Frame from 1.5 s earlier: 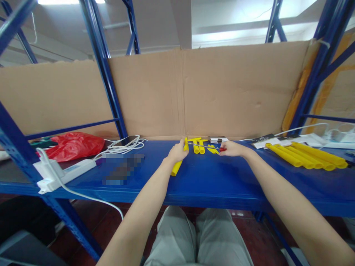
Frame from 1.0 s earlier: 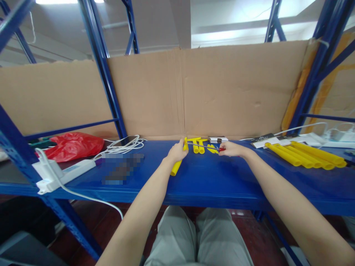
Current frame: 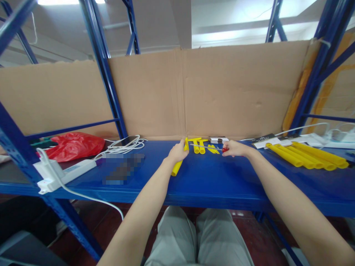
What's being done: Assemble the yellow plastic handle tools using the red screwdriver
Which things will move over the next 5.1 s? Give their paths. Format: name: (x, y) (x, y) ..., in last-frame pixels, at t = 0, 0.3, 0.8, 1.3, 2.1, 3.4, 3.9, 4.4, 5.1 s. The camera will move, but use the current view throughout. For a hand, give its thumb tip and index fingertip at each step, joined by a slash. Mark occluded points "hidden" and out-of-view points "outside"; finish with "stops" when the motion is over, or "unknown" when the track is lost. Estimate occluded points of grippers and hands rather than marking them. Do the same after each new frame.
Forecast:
red-handled screwdriver: (219, 149) (217, 156) (215, 159) stops
yellow T-shaped scraper handle: (180, 160) (180, 160) (188, 158) (190, 160) (187, 156) (189, 158) (193, 150) (193, 148) (192, 144)
left hand: (187, 151)/(186, 144) (187, 151)/(186, 144) (195, 152)/(197, 142) (197, 154)/(200, 144) (193, 149)/(194, 140) (198, 148)/(197, 141) (199, 140)/(203, 141) unknown
right hand: (222, 156)/(225, 153) (221, 162)/(223, 157) (205, 150)/(205, 149) (202, 146)/(204, 148) (226, 151)/(227, 152) (225, 144)/(225, 146) (213, 139)/(212, 142) (228, 139)/(225, 139) (234, 149)/(234, 153)

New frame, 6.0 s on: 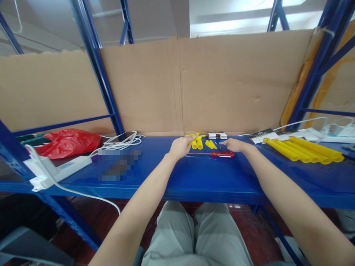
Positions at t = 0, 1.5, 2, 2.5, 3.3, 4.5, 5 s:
thin metal scraper blade: hidden (208, 142) (235, 141) (233, 142) stops
left hand: (190, 144)/(198, 136) (196, 148)/(204, 144) stops
right hand: (231, 147)/(219, 146) (211, 142)/(212, 145) (233, 141)/(235, 143) unknown

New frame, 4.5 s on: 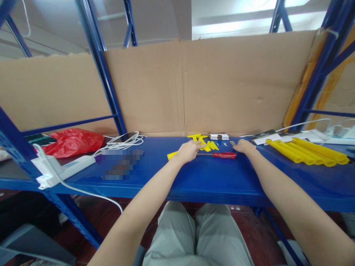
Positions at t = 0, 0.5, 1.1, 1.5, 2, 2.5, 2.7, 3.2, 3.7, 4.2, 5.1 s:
small yellow plastic clamp plate: hidden hidden hidden hidden hidden hidden hidden (211, 145) (213, 145) (227, 128) (216, 142)
right hand: (232, 145)/(237, 145) (224, 139)/(223, 139) (209, 146)/(198, 144) (212, 146)/(198, 143) (212, 146)/(199, 143) (214, 146)/(199, 143) (214, 146)/(200, 143) (214, 146)/(201, 142) (215, 144)/(205, 142) (229, 134)/(229, 137) (222, 144)/(219, 144)

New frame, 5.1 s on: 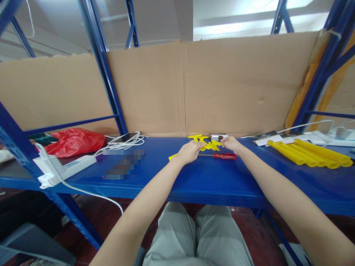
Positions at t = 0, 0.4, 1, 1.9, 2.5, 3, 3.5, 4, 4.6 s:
yellow T-shaped scraper handle: (191, 150) (191, 150) (191, 150) (191, 151) (191, 151) (194, 149) (207, 139) (198, 131) (188, 142)
small yellow plastic clamp plate: (217, 143) (215, 146) (212, 146) stops
left hand: (199, 149)/(206, 146) (198, 149)/(205, 146) (199, 149)/(205, 147) (198, 149)/(204, 147) (198, 149)/(204, 148) (197, 148)/(204, 143) (197, 149)/(203, 139) (191, 141)/(192, 132) (189, 146)/(188, 143)
right hand: (223, 145)/(220, 145) (220, 148)/(217, 149) (214, 148)/(213, 150) (211, 148)/(206, 147) (213, 148)/(207, 146) (209, 139)/(206, 141) (223, 133)/(223, 129) (232, 126)/(233, 126) (230, 130)/(230, 128)

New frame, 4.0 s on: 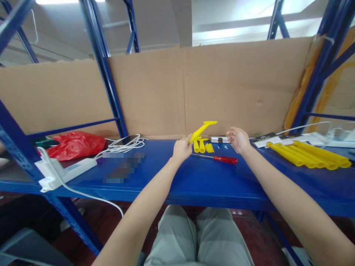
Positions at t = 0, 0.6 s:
yellow T-shaped scraper handle: (197, 133) (188, 144)
left hand: (191, 143)/(192, 135) (189, 148)/(188, 145)

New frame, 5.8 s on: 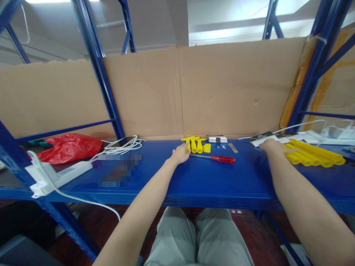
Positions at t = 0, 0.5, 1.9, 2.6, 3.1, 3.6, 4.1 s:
yellow T-shaped scraper handle: (283, 151) (270, 143) (207, 145) (212, 140) (209, 141) (206, 146) (200, 152)
black and white packaging card: (263, 139) (255, 135) (197, 134) (204, 130) (201, 132) (198, 136) (195, 137)
left hand: (189, 150)/(189, 143) (189, 149)/(190, 142) (201, 155)/(202, 136) (194, 147)/(196, 131) (201, 145)/(202, 136) (202, 143)/(203, 144) (191, 131)/(196, 137)
right hand: (260, 142)/(267, 140) (255, 140)/(258, 137) (205, 146)/(202, 133) (210, 140)/(210, 127) (208, 142)/(207, 127) (204, 146)/(200, 131) (205, 140)/(206, 144)

